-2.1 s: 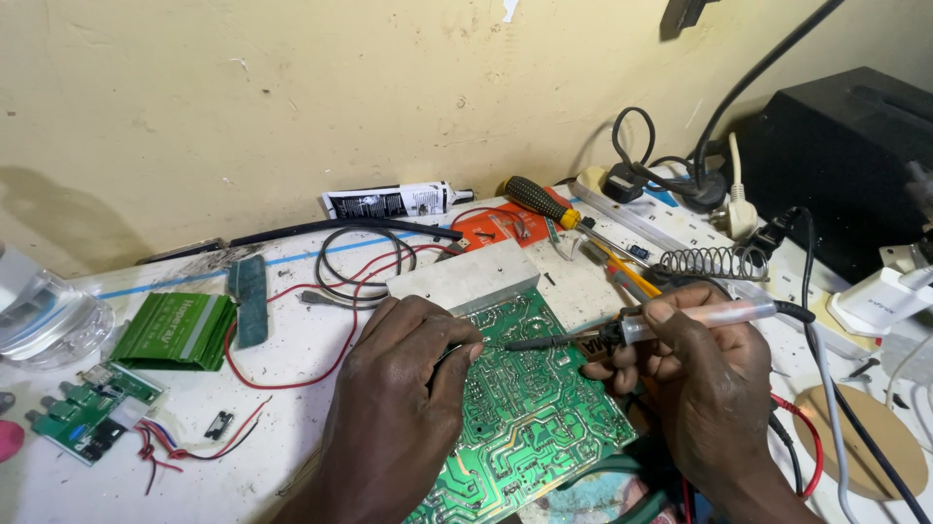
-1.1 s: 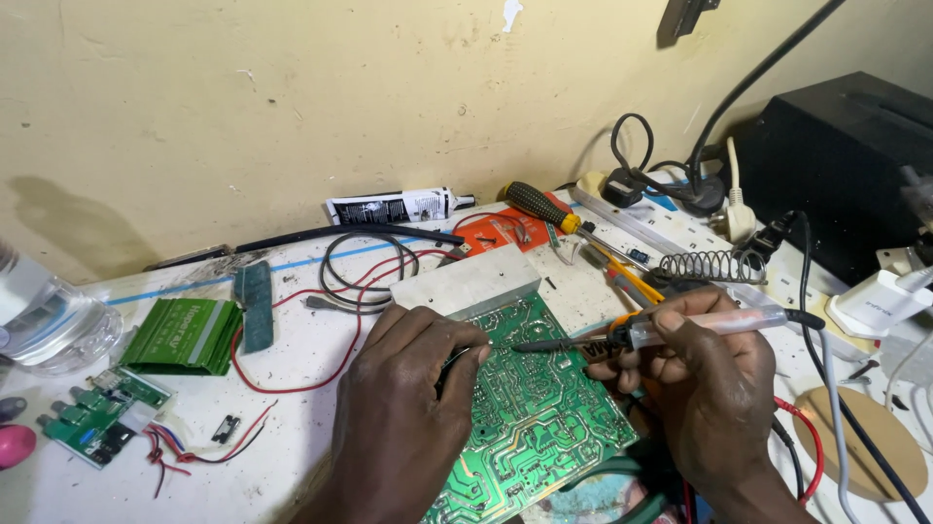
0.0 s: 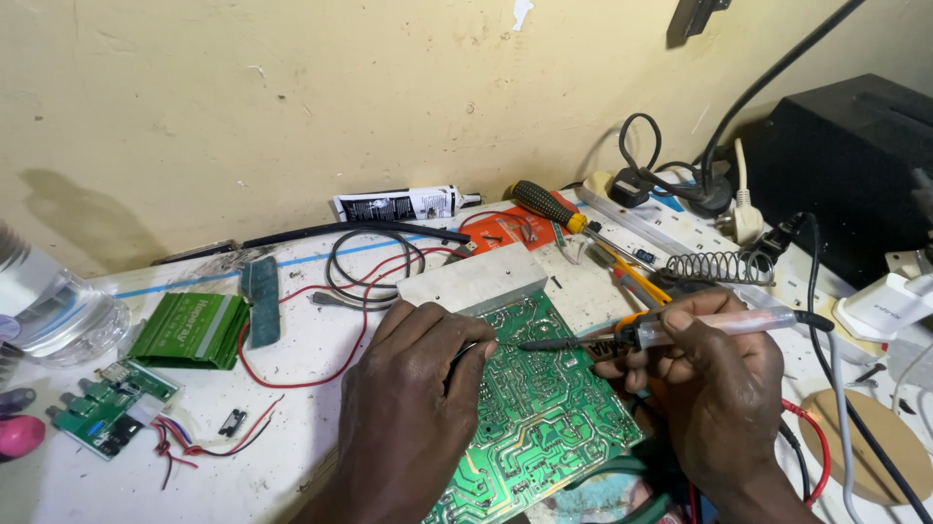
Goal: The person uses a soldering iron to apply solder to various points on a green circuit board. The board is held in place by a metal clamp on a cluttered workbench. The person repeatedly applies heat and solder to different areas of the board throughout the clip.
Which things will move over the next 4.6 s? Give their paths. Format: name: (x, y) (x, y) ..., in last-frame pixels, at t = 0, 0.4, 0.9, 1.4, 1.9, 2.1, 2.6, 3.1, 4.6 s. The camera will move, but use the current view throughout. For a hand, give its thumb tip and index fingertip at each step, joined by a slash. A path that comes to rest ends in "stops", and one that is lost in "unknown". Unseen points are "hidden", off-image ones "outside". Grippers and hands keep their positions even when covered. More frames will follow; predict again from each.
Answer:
soldering iron with translucent handle: (672, 330) (670, 331) (674, 327) (672, 330) (679, 321) (723, 289) (682, 325) (673, 325) (671, 326)
right hand: (674, 317)/(671, 320) (672, 313)/(670, 317) (674, 311)/(669, 320) (673, 313)/(672, 321) (685, 310)/(684, 315) (734, 281)/(735, 292) (683, 318)/(676, 316) (672, 313)/(667, 319) (669, 314)/(670, 322)

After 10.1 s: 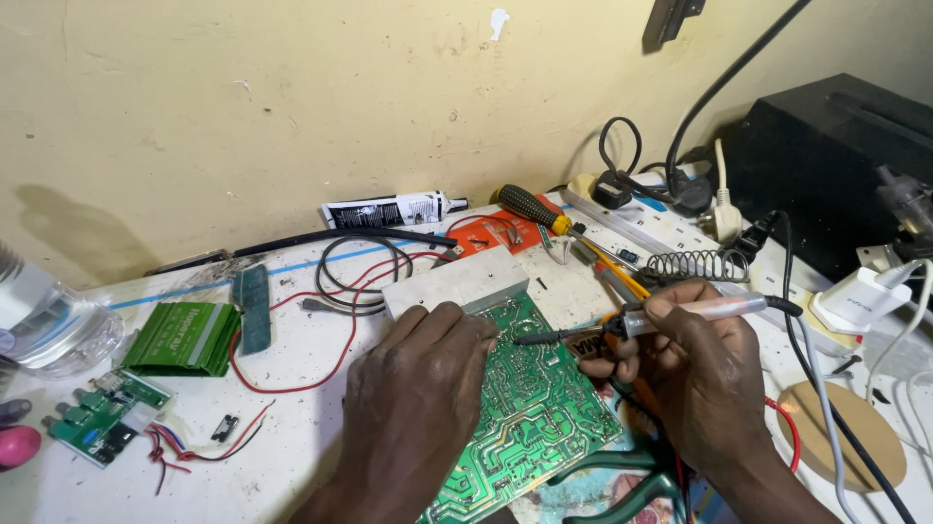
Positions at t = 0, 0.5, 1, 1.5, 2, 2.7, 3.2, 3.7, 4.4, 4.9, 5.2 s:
left hand: (486, 342)/(496, 339) (488, 342)/(495, 338) (488, 340)/(493, 339) (489, 340)/(494, 338) (473, 338)/(485, 299) (487, 330)/(493, 335) stops
right hand: (657, 303)/(659, 310) (657, 298)/(655, 312) (655, 302)/(656, 313) (655, 302)/(656, 310) (653, 304)/(655, 310) (671, 318)/(670, 320) (661, 316)/(663, 319) (659, 313)/(660, 317) stops

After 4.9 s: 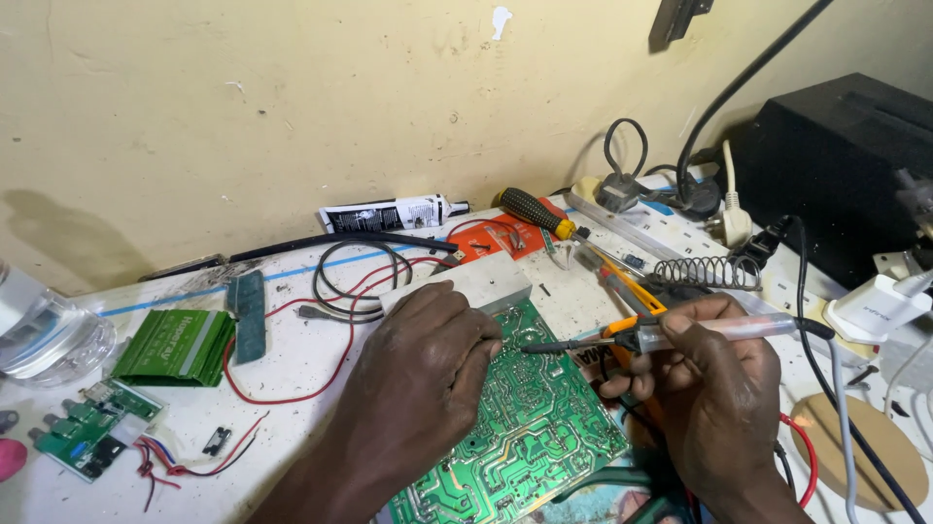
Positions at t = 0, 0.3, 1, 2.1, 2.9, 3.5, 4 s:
soldering iron with translucent handle: (674, 336) (672, 335) (787, 282) (668, 327) (672, 323) (666, 325) (712, 303)
right hand: (671, 321)/(673, 326) (672, 317)/(669, 327) (766, 267)/(776, 272) (669, 316)/(665, 321) (673, 310)/(665, 315) (666, 311)/(660, 318) (712, 293)/(709, 302)

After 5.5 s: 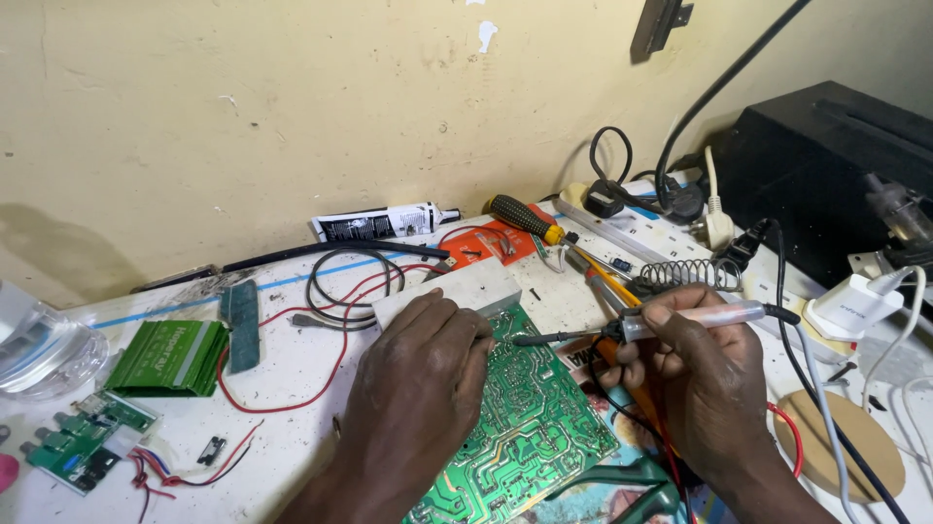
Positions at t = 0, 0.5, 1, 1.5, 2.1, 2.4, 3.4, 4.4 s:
thin solder wire: (496, 341) (504, 348) (503, 347) (503, 348) (511, 358) stops
left hand: (485, 343)/(487, 347) (491, 348)/(493, 346) (488, 348)/(494, 348) (489, 348)/(493, 350) (499, 357)/(500, 363) stops
right hand: (657, 311)/(654, 317) (661, 317)/(663, 322) (659, 315)/(660, 322) (663, 312)/(662, 319) (670, 319)/(673, 325) stops

